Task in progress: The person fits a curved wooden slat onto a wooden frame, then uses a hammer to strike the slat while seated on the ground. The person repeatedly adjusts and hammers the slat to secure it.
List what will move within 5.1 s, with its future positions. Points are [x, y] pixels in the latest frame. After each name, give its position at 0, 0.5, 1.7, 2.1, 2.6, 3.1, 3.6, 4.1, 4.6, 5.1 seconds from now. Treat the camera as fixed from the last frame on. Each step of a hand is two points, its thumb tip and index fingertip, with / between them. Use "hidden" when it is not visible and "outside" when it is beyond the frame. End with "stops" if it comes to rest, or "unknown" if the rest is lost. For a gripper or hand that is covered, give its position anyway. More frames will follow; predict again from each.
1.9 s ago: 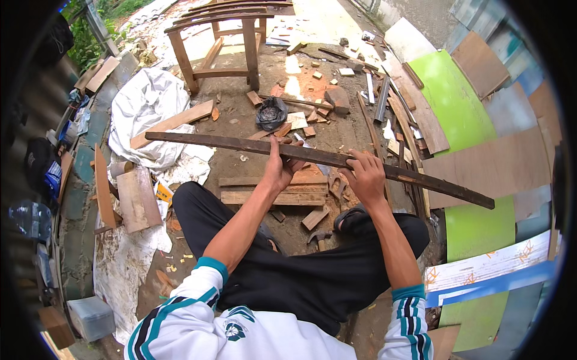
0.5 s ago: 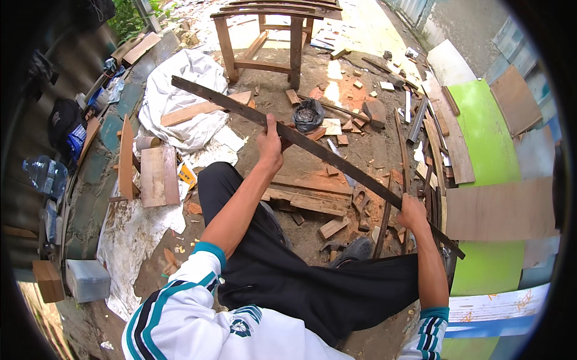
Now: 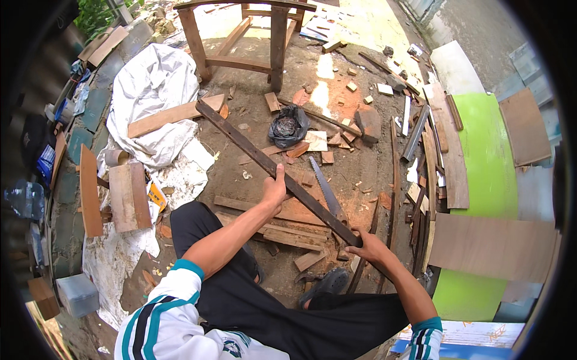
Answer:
long dark wooden slat: [302, 195] [274, 149] [322, 18] [315, 20] [327, 26] [312, 55] [309, 90] [334, 78] [345, 85] [344, 77]
slatted wooden frame: [248, 31] [248, 31] [248, 31] [252, 28] [251, 31] [237, 49] [232, 61] [236, 54] [242, 53] [246, 51]
left hand: [280, 163]/[289, 179] [206, 208]/[227, 231] [220, 21]/[224, 39] [203, 12]/[210, 28] [200, 32]/[201, 33] [182, 60]/[180, 60] [164, 87]/[162, 87] [166, 84]/[167, 90] [174, 90]/[174, 101] [252, 68]/[236, 44]
right hand: [345, 251]/[355, 228] [348, 202]/[357, 199] [326, 31]/[342, 45] [305, 24]/[322, 34] [313, 33]/[326, 43] [307, 64]/[328, 76] [295, 120]/[315, 127] [300, 114]/[316, 123] [321, 114]/[335, 124] [328, 98]/[342, 108]

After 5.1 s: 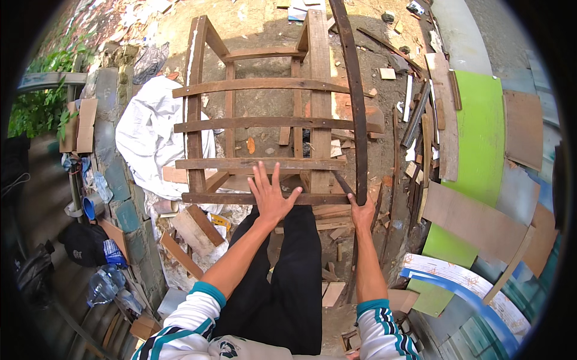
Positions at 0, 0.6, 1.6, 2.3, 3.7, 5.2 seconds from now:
long dark wooden slat: [362, 157] [352, 163] [331, 176] [381, 111] [311, 74] [297, 61]
left hand: [298, 188]/[274, 163] [297, 130]/[274, 106] [273, 135]/[254, 108] [336, 140]/[308, 128] [239, 88]/[224, 85] [212, 69]/[189, 61]
right hand: [351, 194]/[359, 192] [342, 198]/[352, 193] [350, 203]/[352, 195] [395, 140]/[403, 142] [350, 82]/[369, 78] [314, 69]/[314, 53]

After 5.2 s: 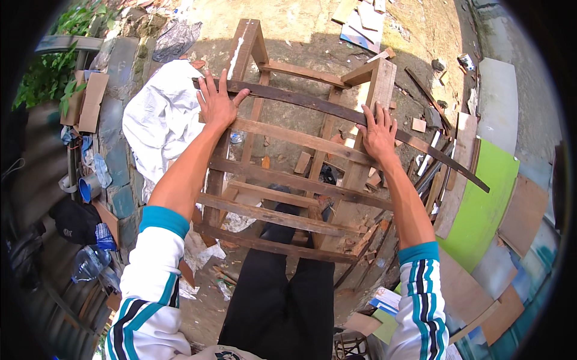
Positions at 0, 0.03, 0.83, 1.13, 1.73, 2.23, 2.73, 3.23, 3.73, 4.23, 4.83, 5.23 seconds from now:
long dark wooden slat: [347, 113] [348, 112] [350, 109] [353, 109] [349, 110] [348, 113] [360, 118] [357, 116] [352, 117] [357, 119] [364, 121] [369, 121]
left hand: [250, 90]/[224, 68] [249, 89]/[223, 67] [250, 83]/[218, 65] [279, 87]/[245, 66] [284, 94]/[246, 72] [281, 98]/[242, 76] [274, 93]/[252, 76] [337, 89]/[317, 97] [334, 93]/[317, 101] [333, 93]/[315, 100] [331, 90]/[311, 96] [331, 89]/[311, 95]
right hand: [360, 125]/[366, 106] [360, 125]/[366, 106] [363, 121]/[368, 100] [361, 120]/[368, 98] [347, 133]/[369, 102] unknown

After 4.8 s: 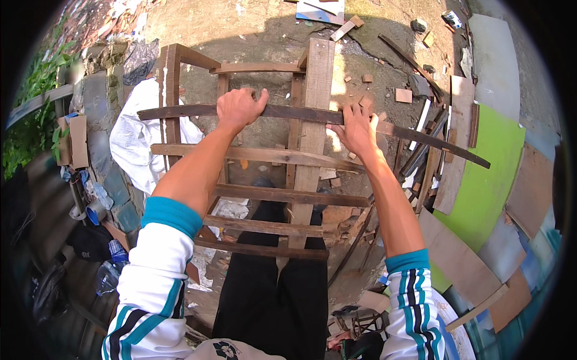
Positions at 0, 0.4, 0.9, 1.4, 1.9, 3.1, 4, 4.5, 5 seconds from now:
long dark wooden slat: [311, 115] [318, 114] [316, 115] [320, 116] [326, 116] [312, 106] [323, 134] [253, 227] [221, 291]
left hand: [265, 93]/[249, 103] [266, 91]/[249, 101] [264, 92]/[248, 101] [264, 93]/[247, 103] [262, 91]/[246, 101] [273, 90]/[257, 89] [272, 122]/[263, 98] [135, 193]/[128, 183] [110, 306]/[115, 294]
right hand: [327, 128]/[343, 109] [328, 116]/[333, 112] [325, 97]/[333, 108] [353, 89]/[348, 99] [350, 127]/[358, 114] [330, 116]/[341, 101] [348, 146]/[352, 130] [352, 249]/[358, 236] [340, 290]/[342, 282]

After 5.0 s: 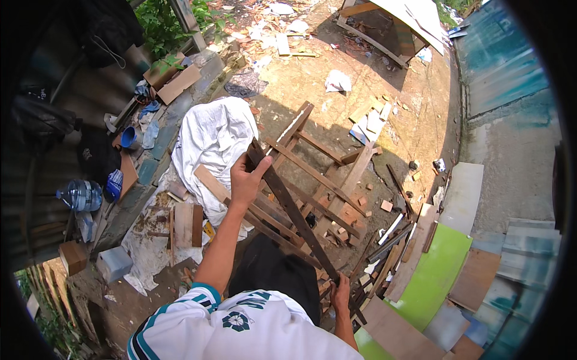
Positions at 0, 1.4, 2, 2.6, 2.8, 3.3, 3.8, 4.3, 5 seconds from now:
long dark wooden slat: [298, 218] [305, 222] [316, 203] [355, 213] [352, 229] [365, 255] [357, 323] outside [269, 303]
left hand: [269, 156]/[267, 158] [223, 155]/[244, 140] [219, 123]/[232, 121] [251, 45]/[291, 62] [297, 27]/[327, 53] [450, 74]/[453, 98] [485, 338]/[479, 318] outside/[444, 358] [300, 329]/[298, 318]
right hand: [334, 283]/[340, 272] [362, 268]/[370, 266] [363, 245]/[369, 239] [356, 248]/[373, 247] [342, 256]/[357, 256] [333, 273]/[341, 279] [319, 310]/[327, 305] [315, 324]/[317, 320] [284, 336]/[283, 335]

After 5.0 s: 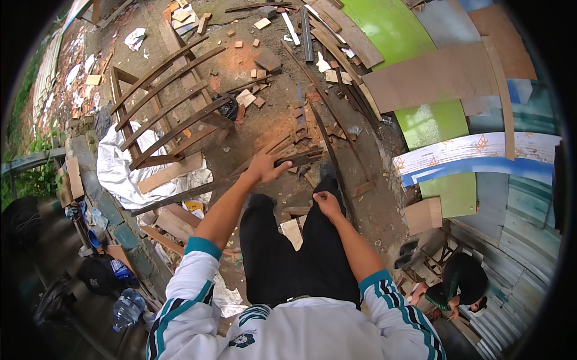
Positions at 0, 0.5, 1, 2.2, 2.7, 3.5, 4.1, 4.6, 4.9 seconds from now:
long dark wooden slat: [225, 182] [247, 173] [251, 175] [250, 182] [246, 173] [245, 170] [247, 162] [252, 156] [250, 157]
hand saw with wooden handle: [300, 110] [300, 110] [305, 111] [313, 140] [311, 124] [322, 132] [334, 130] stops
left hand: [290, 164]/[283, 159] [283, 163]/[274, 163] [289, 165]/[279, 164] [298, 164]/[285, 163] [287, 157]/[272, 149] [278, 161]/[274, 149] [282, 147]/[277, 137] [287, 141]/[279, 130] [289, 140]/[279, 129]
right hand: [315, 194]/[318, 195] [310, 155]/[313, 157] [304, 129]/[305, 131] [319, 144]/[324, 140] [316, 133]/[319, 128] [324, 139]/[328, 138] [333, 138]/[339, 138] stops

